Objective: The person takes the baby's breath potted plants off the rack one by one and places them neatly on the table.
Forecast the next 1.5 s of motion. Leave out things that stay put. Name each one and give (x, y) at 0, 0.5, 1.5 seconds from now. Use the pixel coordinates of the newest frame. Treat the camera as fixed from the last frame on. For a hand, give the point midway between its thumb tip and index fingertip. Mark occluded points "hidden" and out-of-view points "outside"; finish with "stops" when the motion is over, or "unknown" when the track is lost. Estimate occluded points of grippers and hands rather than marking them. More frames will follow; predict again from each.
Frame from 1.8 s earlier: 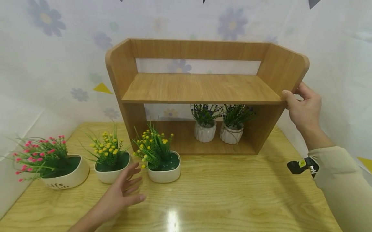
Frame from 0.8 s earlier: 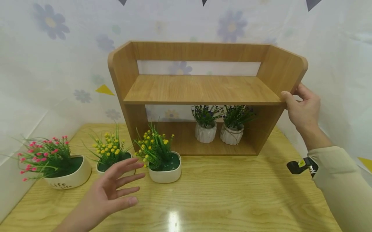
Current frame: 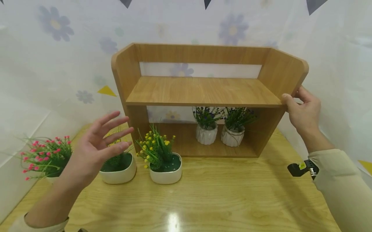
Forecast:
left hand: (125, 127) (112, 94) (127, 72)

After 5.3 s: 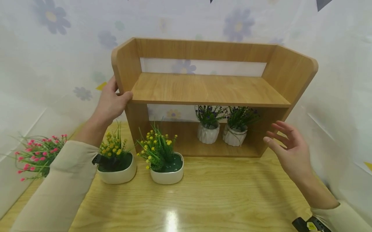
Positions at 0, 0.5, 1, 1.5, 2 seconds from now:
right hand: (272, 131) (258, 140) (246, 144) (236, 143) (226, 140)

